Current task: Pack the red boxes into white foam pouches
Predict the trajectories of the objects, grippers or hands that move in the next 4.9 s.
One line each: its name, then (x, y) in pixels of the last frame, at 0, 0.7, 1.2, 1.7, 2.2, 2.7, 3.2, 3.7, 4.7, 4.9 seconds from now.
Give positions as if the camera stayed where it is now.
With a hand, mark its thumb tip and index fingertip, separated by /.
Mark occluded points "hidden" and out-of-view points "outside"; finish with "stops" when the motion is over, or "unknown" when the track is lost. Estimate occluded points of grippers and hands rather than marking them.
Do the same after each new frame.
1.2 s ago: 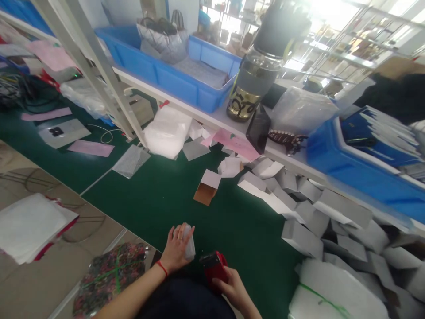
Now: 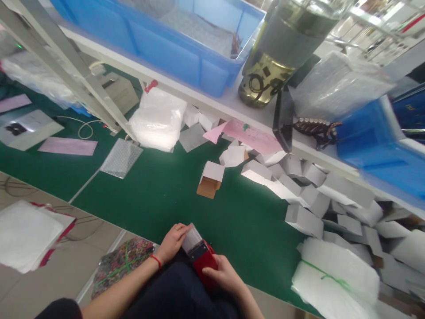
left hand: (185, 233)/(194, 226) (199, 245)/(200, 251) (198, 240)/(197, 250) (199, 239)/(196, 244) (194, 231)/(191, 236) (189, 221)/(187, 227) (189, 221)/(189, 225) (188, 220)/(191, 223) (192, 226)/(188, 234) (195, 228)/(190, 232)
right hand: (201, 270)/(204, 273) (200, 272)/(204, 275) (200, 274)/(206, 277) (197, 269)/(203, 272) (196, 269)/(200, 268) (197, 273)/(202, 278) (193, 261)/(196, 268) (195, 262)/(194, 267) stops

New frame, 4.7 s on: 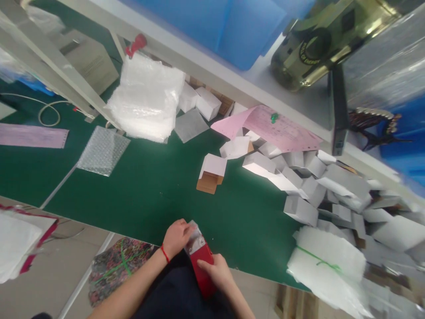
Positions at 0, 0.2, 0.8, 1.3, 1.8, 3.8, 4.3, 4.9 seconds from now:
red tape dispenser: (202, 263) (202, 261) (221, 294) (218, 278) (196, 249) (229, 258) (242, 225) (227, 219)
white foam-wrapped packet: (193, 234) (194, 234) (196, 243) (196, 242) (180, 221) (193, 195) (208, 199) (205, 215)
left hand: (194, 226)/(190, 235) (198, 228)/(192, 232) (200, 229)/(194, 233) (201, 228)/(194, 233) (184, 206)/(179, 213) (187, 195)/(180, 193) (198, 200)/(192, 195) (199, 217)/(196, 204)
right hand: (199, 264)/(198, 268) (200, 264)/(199, 266) (220, 297)/(220, 305) (214, 277)/(212, 278) (193, 247)/(196, 251) (228, 249)/(225, 262) (239, 221)/(235, 224) (227, 215)/(223, 215)

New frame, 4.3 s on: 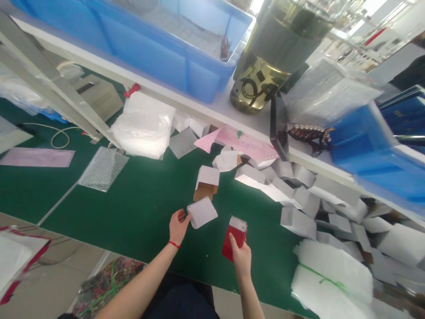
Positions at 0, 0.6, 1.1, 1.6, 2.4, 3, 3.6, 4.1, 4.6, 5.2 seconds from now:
red tape dispenser: (234, 237) (220, 232) (238, 270) (215, 273) (222, 262) (229, 263) (216, 255) (194, 237) (203, 254) (205, 255)
white foam-wrapped packet: (202, 213) (198, 229) (199, 235) (196, 240) (194, 240) (194, 240) (192, 241) (178, 227) stops
left hand: (191, 213)/(185, 209) (191, 230)/(189, 216) (203, 240)/(200, 217) (199, 243)/(202, 243) (191, 226)/(185, 231) (191, 223)/(186, 227) (192, 226)/(187, 218) (178, 215)/(177, 210) (178, 213)/(180, 212) (177, 211)/(179, 212)
right hand: (230, 233)/(228, 237) (219, 227)/(217, 229) (235, 266)/(228, 268) (211, 279)/(216, 284) (218, 265)/(225, 272) (226, 260)/(233, 271) (210, 249)/(218, 258) (189, 234)/(194, 241) (197, 248)/(203, 256) (202, 250)/(206, 258)

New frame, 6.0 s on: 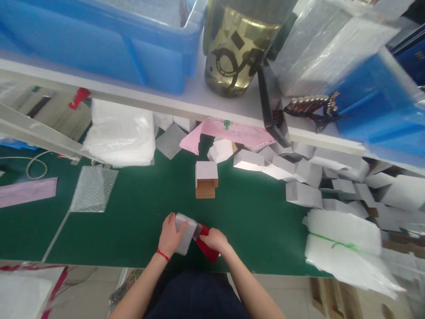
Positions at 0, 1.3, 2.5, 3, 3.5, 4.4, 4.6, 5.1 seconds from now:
red tape dispenser: (207, 242) (203, 238) (186, 239) (200, 249) (203, 253) (177, 250) (176, 251) (193, 252)
white foam-wrapped packet: (184, 233) (173, 235) (158, 231) (181, 245) (182, 245) (166, 237) (164, 240) (166, 242)
left hand: (185, 221)/(178, 214) (169, 220)/(171, 221) (153, 214)/(155, 216) (173, 225)/(174, 228) (176, 226)/(179, 227) (160, 226)/(162, 226) stops
right hand: (200, 235)/(205, 239) (196, 237)/(203, 238) (181, 237)/(187, 238) (190, 246)/(199, 246) (195, 252)/(204, 253) (169, 249)/(177, 243) (167, 249)/(176, 245) (186, 252)/(193, 250)

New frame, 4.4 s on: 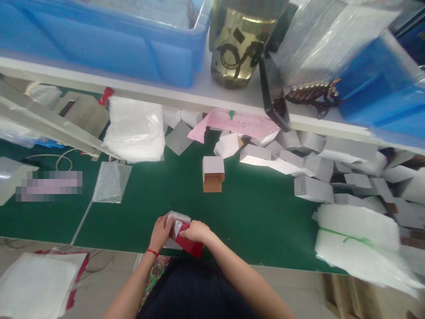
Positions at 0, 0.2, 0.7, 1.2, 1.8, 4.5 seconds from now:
red tape dispenser: (187, 238) (186, 240) (201, 242) (201, 245) (209, 252) (195, 245)
white foam-wrapped packet: (176, 228) (175, 230) (177, 232) (183, 234) (184, 234) (180, 228)
left hand: (170, 217)/(173, 217) (170, 219)/(173, 219) (169, 218)/(171, 218) (179, 218)/(179, 216) (182, 220)/(183, 216) (175, 219)/(177, 217)
right hand: (179, 236)/(187, 233) (178, 237)/(186, 234) (196, 241)/(202, 240) (194, 243)/(202, 242) (202, 250)/(210, 250) (185, 242)/(194, 240)

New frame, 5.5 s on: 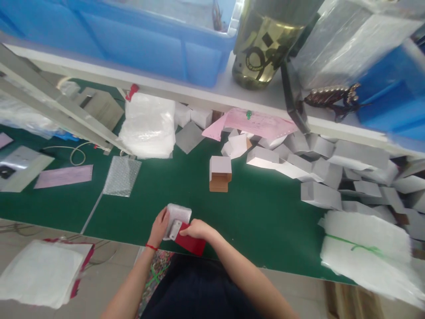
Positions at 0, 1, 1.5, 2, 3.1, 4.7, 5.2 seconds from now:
red tape dispenser: (188, 237) (214, 237) (212, 242) (197, 241) (198, 238) (204, 237) (204, 231)
white foam-wrapped packet: (177, 221) (184, 224) (183, 224) (183, 224) (177, 223) (180, 228) (184, 227)
left hand: (168, 212)/(169, 209) (175, 217)/(177, 214) unknown
right hand: (179, 235)/(187, 233) (209, 235)/(216, 234) (205, 241)/(214, 239) (188, 241)/(197, 239) (189, 238)/(197, 234) (198, 238)/(203, 232) (196, 244)/(201, 237)

